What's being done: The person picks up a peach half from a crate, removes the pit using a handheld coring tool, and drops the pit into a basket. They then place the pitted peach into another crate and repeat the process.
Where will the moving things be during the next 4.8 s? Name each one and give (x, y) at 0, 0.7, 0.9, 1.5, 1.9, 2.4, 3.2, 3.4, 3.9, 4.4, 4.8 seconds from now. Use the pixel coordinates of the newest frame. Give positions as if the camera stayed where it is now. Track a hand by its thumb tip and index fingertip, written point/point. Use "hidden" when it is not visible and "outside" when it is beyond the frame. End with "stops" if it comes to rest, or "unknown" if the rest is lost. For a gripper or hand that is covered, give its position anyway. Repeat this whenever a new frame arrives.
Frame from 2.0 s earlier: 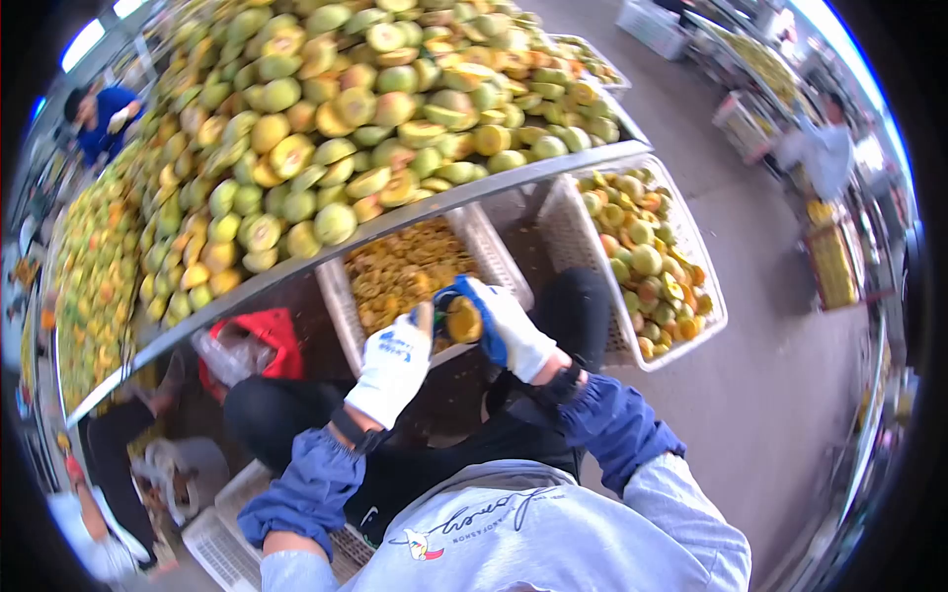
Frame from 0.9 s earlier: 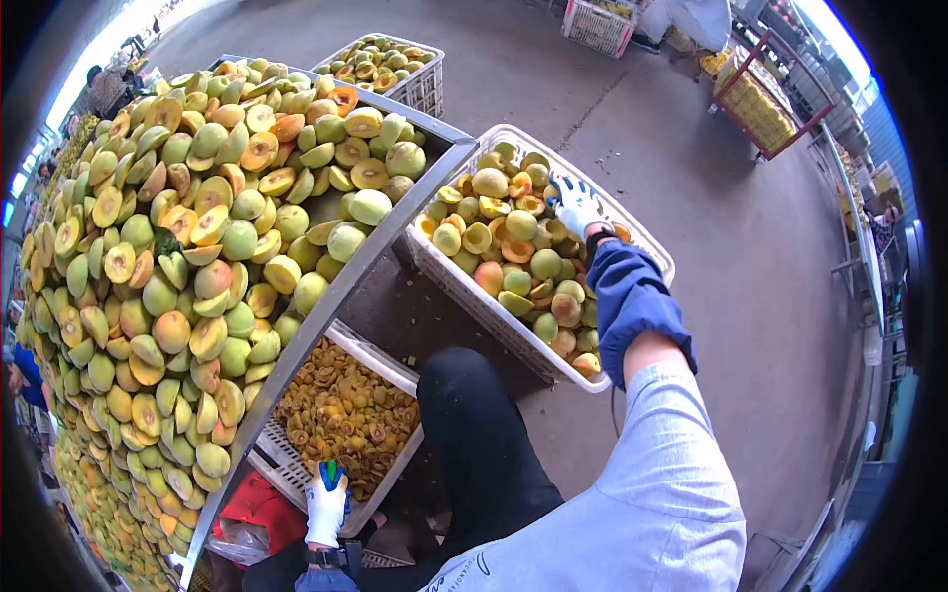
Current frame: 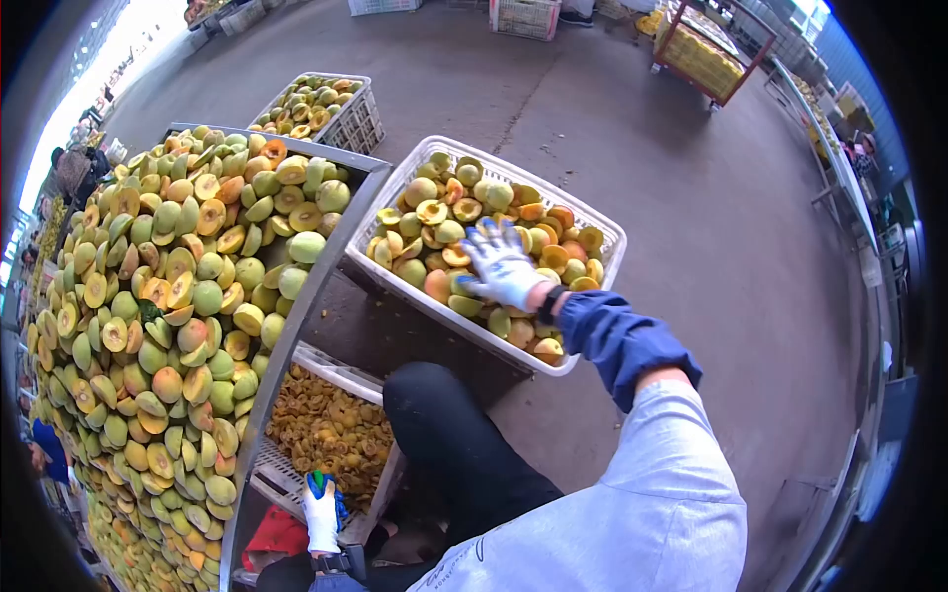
green-handled coring tool: (317, 480) (337, 501) (340, 525) (332, 512) (297, 525) (297, 539) (312, 522) stops
yellow-orange peach half: hidden hidden hidden hidden (172, 455) (281, 531) (284, 537) (281, 539) (278, 538) (281, 521) (295, 494)
left hand: (330, 480)/(323, 475) (351, 508)/(350, 509) (354, 531)/(338, 522) (348, 522)/(337, 517) (315, 538)/(301, 529) (318, 551)/(289, 544) (326, 549)/(316, 538) (319, 544)/(305, 535) (328, 547)/(295, 527) (333, 538)/(297, 513) (309, 532)/(320, 533)
right hand: (464, 279)/(465, 240) (536, 245)/(533, 231) (419, 263)/(415, 247) (173, 426)/(140, 406) (174, 461)/(151, 425) (270, 515)/(260, 516) (265, 521)/(273, 530) (264, 520)/(264, 529) (262, 523)/(265, 526) (258, 496)/(270, 516) (273, 469)/(283, 491)

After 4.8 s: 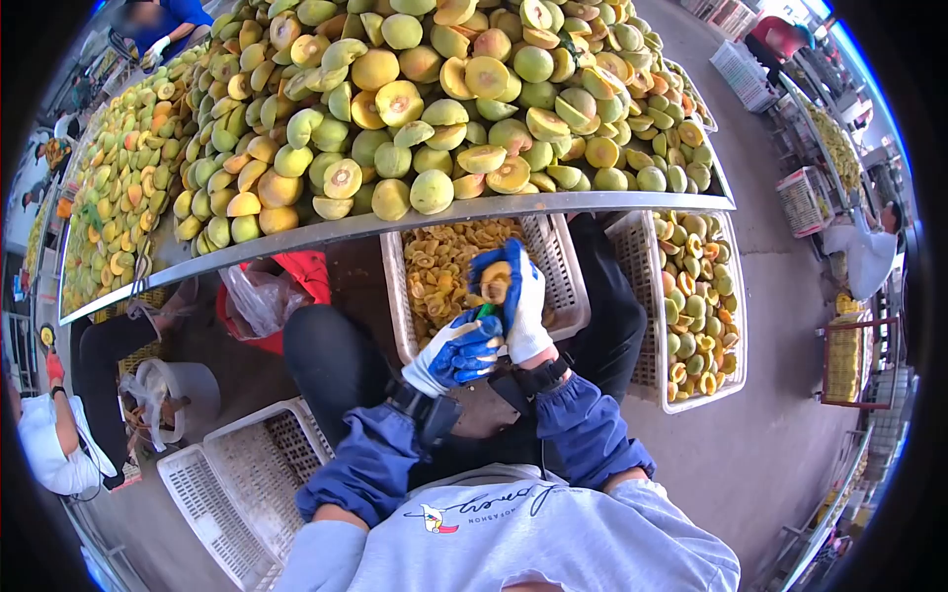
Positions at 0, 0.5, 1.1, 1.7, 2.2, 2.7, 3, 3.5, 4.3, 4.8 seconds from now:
green-handled coring tool: (487, 309) (474, 296) (482, 308) (488, 318) (478, 302) (557, 330) (556, 331) (542, 338) (510, 329) (506, 306)
yellow-orange peach half: (496, 280) (521, 302) (598, 298) hidden hidden hidden hidden hidden hidden hidden
yellow peach half: hidden hidden hidden hidden (605, 149) (588, 311) (576, 308) (557, 312) (536, 329) (539, 328)
left hand: (476, 319)/(488, 331) (474, 320)/(474, 296) (504, 297)/(500, 282) (497, 329)/(483, 308) (479, 328)/(478, 316) (563, 358)/(546, 324) (560, 356)/(545, 314) (547, 357)/(542, 332) (497, 333)/(503, 302) (492, 328)/(502, 300)
right hand: (514, 244)/(484, 264) (540, 267)/(510, 274) (599, 274)/(584, 270) (654, 133)/(674, 110) (615, 167)/(610, 144) (619, 323)/(584, 275) (604, 299)/(569, 281) (580, 280)/(540, 303) (551, 323)/(522, 303) (540, 319)/(520, 318)

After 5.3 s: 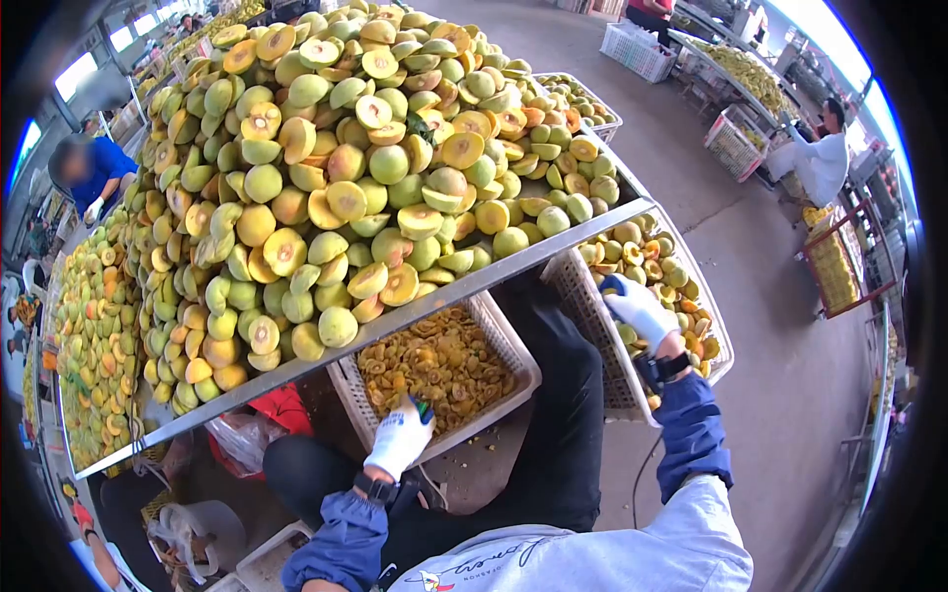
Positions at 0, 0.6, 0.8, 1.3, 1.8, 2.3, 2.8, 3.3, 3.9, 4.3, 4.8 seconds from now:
green-handled coring tool: (422, 408) (424, 422) (427, 397) (457, 428) (461, 429) (443, 425) (449, 438) (441, 463) (423, 405) (458, 412) (432, 426)
yellow peach half: hidden (517, 202) (496, 355) (464, 416) (462, 420) (434, 408) (433, 426) (433, 449) (450, 386) (470, 393) (490, 381)
left hand: (429, 415)/(411, 406) (434, 435)/(421, 412) (440, 429)/(427, 394) (471, 450)/(441, 427) (471, 450)/(444, 423) (455, 440)/(456, 438) (461, 453)/(464, 451) (442, 470)/(453, 471) (431, 421)/(423, 404) (461, 434)/(444, 407) (441, 425)/(446, 423)
right hand: (605, 299)/(606, 294) (524, 217)/(513, 199) (521, 356)/(484, 330) (484, 398)/(448, 377) (476, 394)/(445, 399) (432, 373)/(416, 409) (442, 395)/(422, 412) (439, 401)/(418, 436) (464, 357)/(434, 360) (479, 362)/(449, 372) (489, 357)/(472, 366)

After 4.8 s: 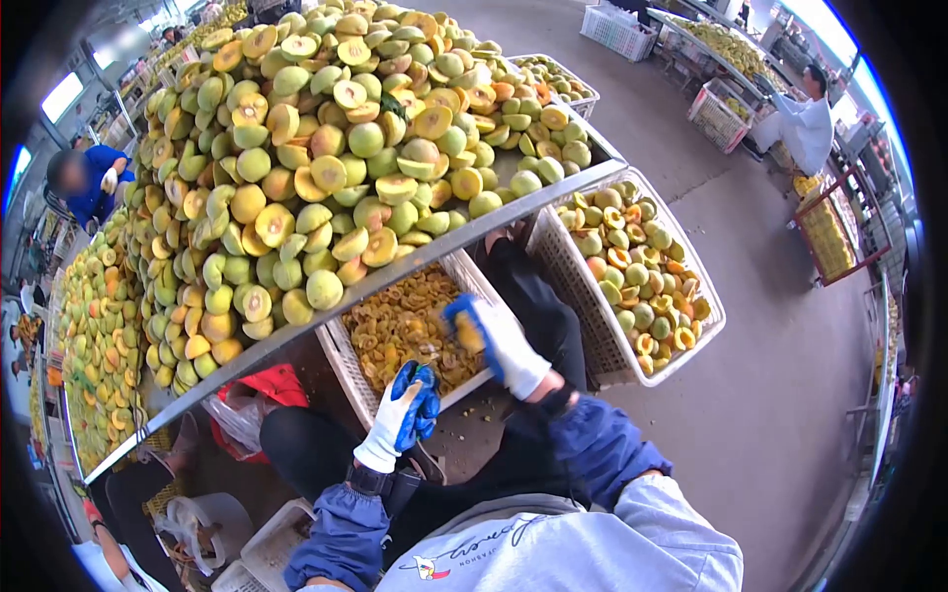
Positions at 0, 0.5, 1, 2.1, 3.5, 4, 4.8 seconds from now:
green-handled coring tool: (415, 379) (420, 384) (429, 373) (428, 357) (450, 367) (450, 364) (440, 351)
yellow-green peach half: hidden hidden (477, 185) (446, 332) (444, 346) (445, 341) (437, 326)
left hand: (423, 376)/(429, 377) (428, 389)/(426, 387) (436, 382)/(434, 364) (440, 373)/(414, 360) (460, 400)/(442, 361) (465, 394)/(454, 361) (456, 374)/(454, 375)
right hand: (465, 307)/(451, 319) (498, 179)/(514, 161) (468, 193)/(484, 169) (471, 300)/(435, 301) (471, 312)/(438, 329) (459, 300)/(434, 324) (448, 279)/(428, 309)

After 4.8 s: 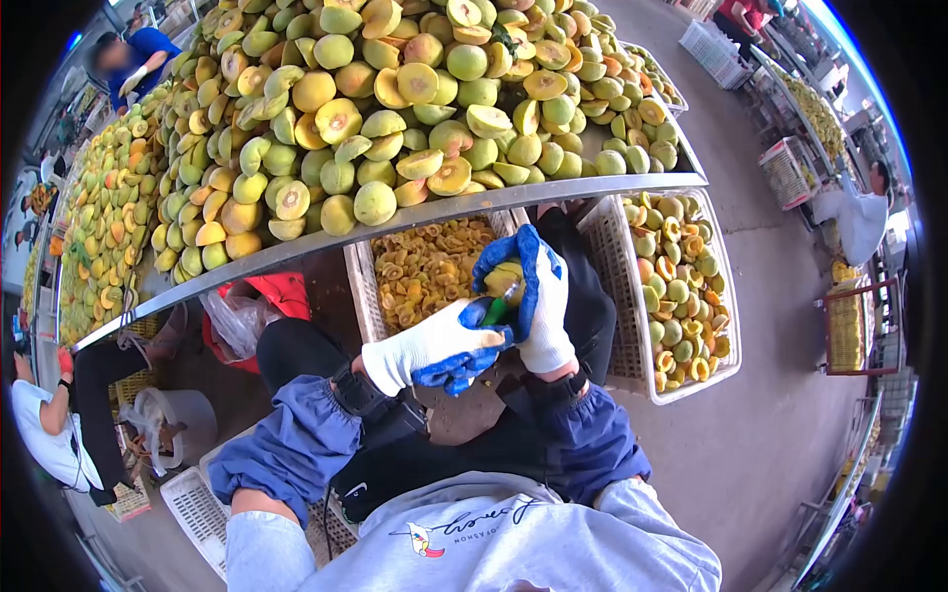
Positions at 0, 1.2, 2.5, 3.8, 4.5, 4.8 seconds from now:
green-handled coring tool: (498, 308) (459, 305) (477, 308) (455, 314) (502, 286) (500, 299)
yellow-green peach half: (504, 280) (487, 268) (497, 292) hidden hidden hidden
yellow peach half: (544, 84) (544, 84) (544, 84) (543, 84) (532, 253) (518, 276)
left hand: (509, 338)/(504, 338) (464, 316)/(468, 321) (473, 330)/(469, 293) (462, 324)/(459, 316) (509, 315)/(488, 281) (503, 326)/(480, 281)
right hand: (533, 234)/(498, 259) (510, 240)/(478, 251) (519, 258)/(487, 260) (555, 89)/(580, 77) (547, 240)/(531, 214) (547, 257)/(514, 235)

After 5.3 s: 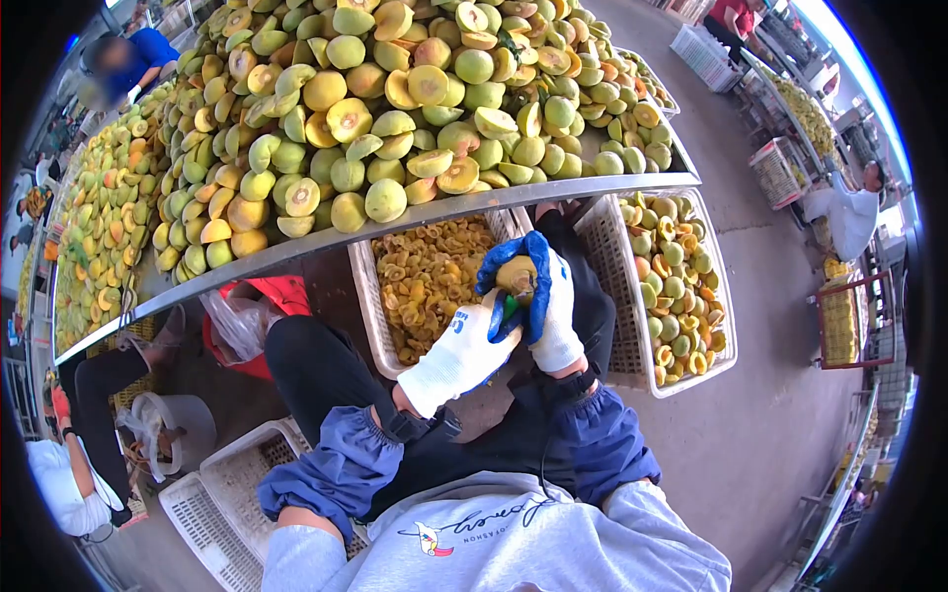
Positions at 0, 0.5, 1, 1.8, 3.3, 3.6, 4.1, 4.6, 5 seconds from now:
green-handled coring tool: (511, 303) (492, 299) (454, 304) (502, 301) (505, 262) (503, 298) (501, 316) (507, 320) (503, 325)
yellow peach half: (517, 277) (492, 271) (501, 253) (526, 277) hidden hidden hidden hidden hidden
yellow peach half: hidden hidden hidden hidden (585, 215) (529, 274) (516, 297) (524, 295) (514, 302)
left hand: (517, 328)/(510, 299) (501, 315)/(503, 320) (456, 291)/(471, 312) (506, 321)/(502, 293) (509, 295)/(501, 273) (511, 324)/(485, 289) (504, 344)/(486, 305) (516, 351)/(511, 334) (514, 356)/(509, 352)
right hand: (541, 238)/(503, 256) (505, 237)/(478, 265) (520, 233)/(496, 231) (531, 240)/(498, 255) (595, 205)/(578, 187) (554, 258)/(527, 235) (553, 275)/(511, 265) (559, 270)/(521, 266) (528, 257)/(499, 280)

